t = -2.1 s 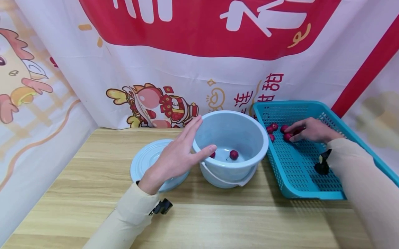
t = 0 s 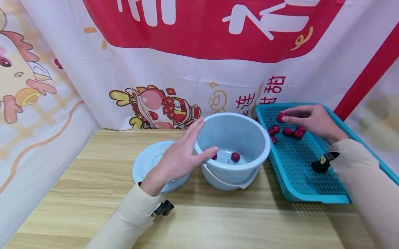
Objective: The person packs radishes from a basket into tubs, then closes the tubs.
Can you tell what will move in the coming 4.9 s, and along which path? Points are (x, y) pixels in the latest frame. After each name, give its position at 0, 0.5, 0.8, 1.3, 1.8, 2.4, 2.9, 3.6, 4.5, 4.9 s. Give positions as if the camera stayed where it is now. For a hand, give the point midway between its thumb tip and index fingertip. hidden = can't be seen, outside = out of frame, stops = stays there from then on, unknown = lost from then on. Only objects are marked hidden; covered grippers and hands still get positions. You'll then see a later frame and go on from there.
small red radish: (281, 118) (274, 116) (269, 115) (254, 117) (241, 122) (238, 127) (237, 130) (237, 131) (244, 162) (244, 162)
right hand: (279, 115) (272, 113) (267, 112) (252, 113) (239, 120) (236, 125) (235, 129) stops

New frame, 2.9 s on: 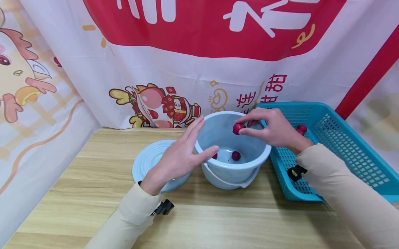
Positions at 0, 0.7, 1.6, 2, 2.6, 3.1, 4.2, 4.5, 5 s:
small red radish: (238, 129) (237, 130) (244, 161) stops
right hand: (236, 128) (235, 130) (234, 131) (236, 129) (253, 114) (267, 109) (276, 118) (274, 127) (272, 136)

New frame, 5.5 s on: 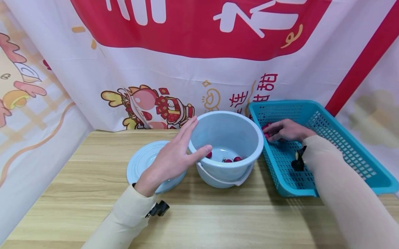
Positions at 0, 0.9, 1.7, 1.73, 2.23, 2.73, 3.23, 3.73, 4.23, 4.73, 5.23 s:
small red radish: (267, 136) (268, 125) (267, 110) (267, 110) (261, 107) (249, 110) (237, 117) (231, 124) (229, 127) (228, 130) (216, 155)
right hand: (261, 135) (264, 123) (264, 107) (264, 107) (260, 104) (248, 107) (236, 116) (229, 123) (227, 128) (226, 130) (227, 132)

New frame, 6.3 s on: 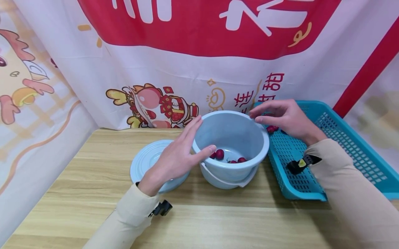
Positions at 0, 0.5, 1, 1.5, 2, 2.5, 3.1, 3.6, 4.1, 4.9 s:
round red radish: (297, 132) (297, 132) (297, 132) (297, 132) (297, 132) (297, 132) (297, 132) (296, 133) (294, 128) (285, 110)
right hand: (250, 115) (263, 108) (275, 104) (285, 105) (289, 111) (295, 121) (297, 125) (292, 130) (289, 126) (279, 108)

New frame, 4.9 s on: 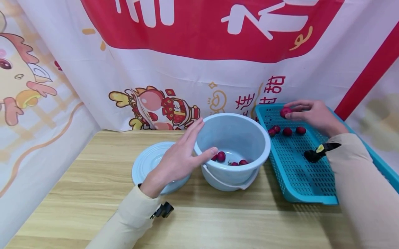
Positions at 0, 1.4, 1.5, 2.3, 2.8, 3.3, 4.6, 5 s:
round red radish: (286, 113) (261, 109) (259, 110) (239, 125) (236, 129) (235, 133) (226, 151) (226, 151)
right hand: (281, 110) (259, 106) (256, 108) (237, 123) (233, 130) (232, 132) (239, 128) (250, 117)

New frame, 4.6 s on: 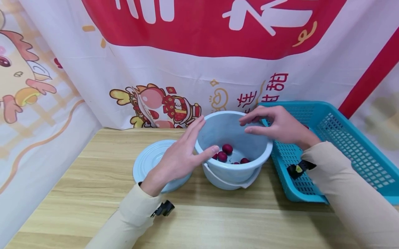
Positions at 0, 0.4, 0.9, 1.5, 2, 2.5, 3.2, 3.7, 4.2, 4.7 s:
small red radish: (290, 130) (290, 130) (290, 130) (290, 130) (290, 130) (290, 130) (290, 130) (289, 130) (289, 130) (287, 119)
right hand: (240, 126) (252, 115) (270, 104) (284, 100) (290, 100) (290, 108) (288, 125) (286, 129) (284, 129) (281, 118)

